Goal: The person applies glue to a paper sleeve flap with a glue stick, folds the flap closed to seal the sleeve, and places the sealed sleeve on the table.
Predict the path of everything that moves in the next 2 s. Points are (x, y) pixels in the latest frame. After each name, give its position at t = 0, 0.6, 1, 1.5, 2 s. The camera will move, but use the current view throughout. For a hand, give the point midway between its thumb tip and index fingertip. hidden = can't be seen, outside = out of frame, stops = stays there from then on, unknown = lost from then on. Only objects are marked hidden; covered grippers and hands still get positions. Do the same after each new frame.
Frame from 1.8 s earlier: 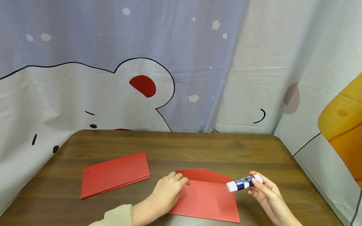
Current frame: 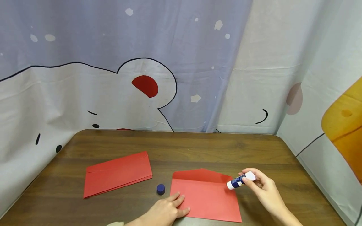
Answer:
blue and white glue stick: (240, 181) (236, 182) (234, 182) (221, 183) (208, 181)
right hand: (241, 174) (233, 177) (229, 179) (218, 180) (204, 179)

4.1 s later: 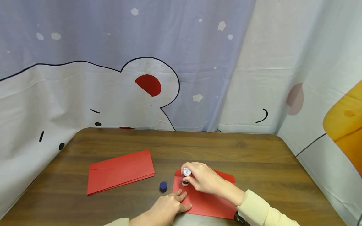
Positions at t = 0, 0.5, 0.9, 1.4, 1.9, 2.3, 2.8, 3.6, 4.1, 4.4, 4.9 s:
blue and white glue stick: (186, 176) (179, 176) (185, 176) (215, 178) (234, 178) (232, 177) (229, 176) (225, 177) (211, 177) (198, 175) (187, 176)
right hand: (182, 175) (176, 174) (183, 174) (210, 176) (229, 176) (228, 174) (225, 174) (221, 175) (207, 175) (195, 173) (184, 174)

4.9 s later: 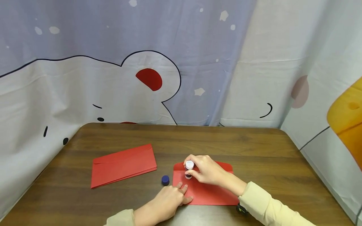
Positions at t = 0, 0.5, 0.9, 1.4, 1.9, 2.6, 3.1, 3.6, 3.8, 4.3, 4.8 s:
blue and white glue stick: (189, 170) (181, 170) (177, 169) (175, 169) (189, 170) (227, 170) (238, 169) (229, 171) (223, 172) (206, 173) (207, 175)
right hand: (185, 168) (177, 168) (174, 168) (172, 167) (186, 168) (224, 168) (234, 167) (226, 168) (219, 168) (202, 170) (203, 172)

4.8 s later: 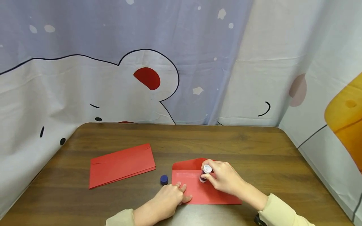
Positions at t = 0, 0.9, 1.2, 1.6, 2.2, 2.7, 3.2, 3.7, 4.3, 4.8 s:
blue and white glue stick: (205, 174) (198, 174) (208, 172) (199, 171) (229, 170) (232, 167) (210, 167) (184, 169) (174, 170) (187, 167)
right hand: (201, 171) (196, 172) (203, 170) (196, 168) (225, 168) (229, 164) (206, 165) (180, 168) (171, 168) (185, 163)

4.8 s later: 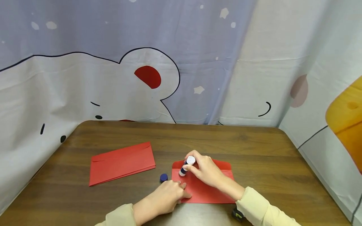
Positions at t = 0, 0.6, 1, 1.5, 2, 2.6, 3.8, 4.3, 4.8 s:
blue and white glue stick: (187, 166) (207, 164) (222, 167) (239, 170) (243, 173) (243, 174) (248, 179) stops
left hand: (184, 198) (185, 194) (186, 196) (189, 186) (200, 168) (201, 172) (201, 182) (201, 184) (199, 188)
right hand: (185, 162) (207, 159) (224, 164) (243, 167) (247, 170) (247, 171) (252, 176) stops

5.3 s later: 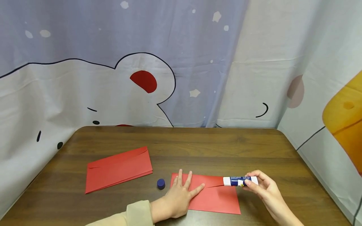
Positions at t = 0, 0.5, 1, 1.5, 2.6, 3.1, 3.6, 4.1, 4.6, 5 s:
blue and white glue stick: (240, 181) (240, 180) (240, 181) (242, 181) (244, 182) (244, 182) (245, 182) (245, 182) (246, 180) (249, 181)
left hand: (197, 193) (196, 187) (196, 187) (199, 190) (203, 192) (205, 192) (212, 191) (213, 191) (215, 191) (218, 191)
right hand: (245, 178) (244, 178) (245, 179) (247, 178) (249, 179) (249, 178) (251, 179) (250, 179) (251, 177) (254, 178)

